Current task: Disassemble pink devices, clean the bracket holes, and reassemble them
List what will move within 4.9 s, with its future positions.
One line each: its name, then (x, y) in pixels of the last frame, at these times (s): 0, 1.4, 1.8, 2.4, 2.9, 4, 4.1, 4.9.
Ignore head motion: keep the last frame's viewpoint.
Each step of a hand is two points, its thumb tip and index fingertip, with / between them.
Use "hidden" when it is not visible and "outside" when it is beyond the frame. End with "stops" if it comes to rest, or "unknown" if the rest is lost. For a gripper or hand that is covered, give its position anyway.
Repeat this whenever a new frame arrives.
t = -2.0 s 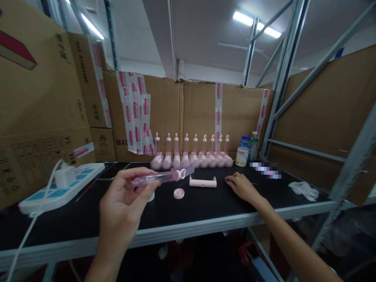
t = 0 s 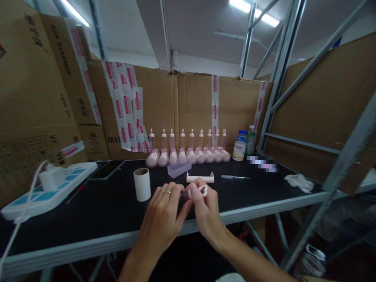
pink hook cap: (200, 191) (188, 193) stops
left hand: (188, 200)/(186, 196) (183, 201)/(183, 198) (183, 201)/(182, 201) (183, 201)/(183, 202) (184, 200)/(182, 203) (185, 201)/(180, 199) stops
right hand: (191, 186)/(189, 200) (188, 183)/(188, 206) (187, 185)/(189, 208) (187, 185)/(188, 209) (187, 185)/(189, 210) (188, 190)/(189, 206) stops

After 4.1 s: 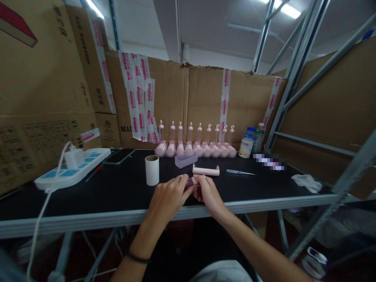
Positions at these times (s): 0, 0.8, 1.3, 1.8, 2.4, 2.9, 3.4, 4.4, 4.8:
translucent pink handle tube: (189, 183) (187, 184) (184, 188) (192, 187) (194, 186) (195, 189) stops
pink hook cap: (195, 181) (196, 181) (197, 184) (205, 185) stops
left hand: (190, 187)/(186, 184) (192, 187)/(187, 186) (193, 190)/(186, 194) (195, 192)/(192, 188) (195, 189)/(194, 190) (197, 192)/(193, 191) stops
right hand: (195, 176)/(194, 191) (195, 179)/(195, 191) (193, 183)/(196, 199) (197, 175)/(201, 192) (201, 175)/(200, 192) (199, 178)/(203, 193) (199, 180)/(202, 195) stops

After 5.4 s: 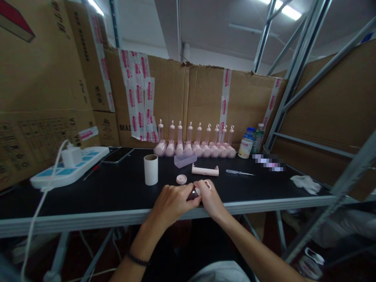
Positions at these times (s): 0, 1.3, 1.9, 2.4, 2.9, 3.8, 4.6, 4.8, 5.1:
translucent pink handle tube: (192, 193) (169, 183) (140, 175) (140, 174) (136, 175) (126, 174) stops
pink hook cap: (204, 186) (182, 170) (178, 176) (178, 177) (176, 177) (178, 177) (164, 170) hidden hidden
round pink disc: (182, 179) (182, 179) (182, 179) (182, 179) (182, 179) (181, 181) (166, 173) hidden hidden
left hand: (197, 197)/(191, 196) (174, 183)/(166, 188) (149, 174)/(140, 183) (148, 173)/(139, 182) (145, 173)/(135, 183) (135, 172)/(125, 182) stops
right hand: (197, 183)/(201, 194) (181, 164)/(188, 168) (181, 176)/(184, 178) (181, 177)/(182, 179) (179, 175)/(179, 173) (184, 186)/(169, 173) (168, 178)/(160, 170) (165, 173)/(161, 168) (164, 167)/(161, 164)

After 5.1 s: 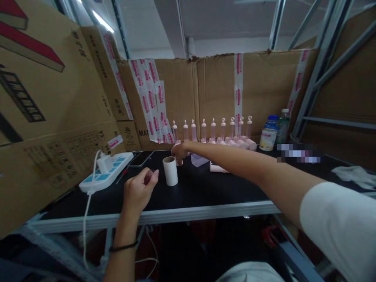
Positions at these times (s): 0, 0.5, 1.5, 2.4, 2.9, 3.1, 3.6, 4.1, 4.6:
translucent pink handle tube: (148, 176) (150, 175) hidden (164, 140) (220, 130) (223, 124) (227, 126) (223, 129) (216, 137)
white lint paper roll: (170, 172) (170, 172) (170, 172) (170, 172) (183, 152) (188, 144) (205, 150) (204, 155) (184, 167)
translucent purple cover: (199, 160) (199, 160) (199, 160) (199, 160) (199, 160) (199, 160) (199, 160) (202, 159) (183, 171)
left hand: (157, 173)/(151, 183) (158, 172)/(153, 182) (116, 169)/(129, 175) (159, 165)/(146, 155) unknown
right hand: (182, 165)/(180, 162) (179, 163)/(177, 160) (169, 150)/(170, 148) (177, 144)/(173, 140) (223, 134)/(221, 130) (228, 131)/(226, 128) (231, 133)/(229, 129) (228, 135)/(226, 132) (222, 142)/(219, 139)

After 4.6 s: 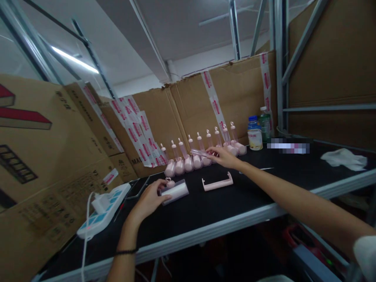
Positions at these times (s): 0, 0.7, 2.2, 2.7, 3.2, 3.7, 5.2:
translucent pink handle tube: (201, 154) (185, 166) (171, 182) (156, 176) (171, 171) (184, 168) (183, 179)
white lint paper roll: (175, 192) (142, 203) (153, 201) (153, 202) (152, 204) (155, 202) (157, 201)
translucent purple cover: (176, 195) (144, 205) (156, 203) (156, 203) (156, 205) (158, 202) (159, 203)
left hand: (170, 195)/(168, 184) (166, 204)/(165, 189) (156, 204)/(144, 193) (156, 204)/(145, 194) (151, 200)/(154, 194) (156, 196)/(160, 194) (165, 196)/(170, 191)
right hand: (208, 157)/(205, 154) (184, 167)/(187, 168) (169, 179)/(166, 177) (152, 169)/(148, 168) (172, 161)/(175, 158) (184, 159)/(185, 159) (181, 171)/(181, 169)

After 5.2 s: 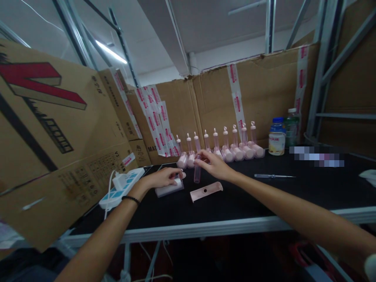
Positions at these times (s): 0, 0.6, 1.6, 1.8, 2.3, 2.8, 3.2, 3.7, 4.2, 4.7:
pink roller bracket: (206, 191) (206, 191) (206, 191) (206, 191) (206, 191) (206, 191) (206, 191) (206, 194) (205, 184) (181, 159)
translucent pink handle tube: (197, 170) (183, 168) (182, 175) (183, 174) (179, 167) (169, 174) (173, 170) hidden hidden hidden
white lint paper roll: (169, 187) (163, 188) (165, 187) (165, 187) (161, 176) (161, 184) stops
left hand: (177, 184)/(182, 180) (174, 180)/(173, 177) (176, 175)/(176, 172) (175, 174)/(173, 172) (158, 170)/(153, 169) (165, 178)/(163, 171) (171, 175)/(169, 168) (173, 174)/(172, 168) (172, 175)/(171, 172) (171, 175)/(170, 173)
right hand: (196, 162)/(196, 161) (176, 164)/(175, 161) (177, 172)/(175, 171) (177, 174)/(176, 172) (173, 165)/(174, 163) (164, 181)/(166, 173) (170, 180)/(169, 170) (215, 195)/(204, 182) (218, 191)/(211, 180) (187, 152)/(179, 146)

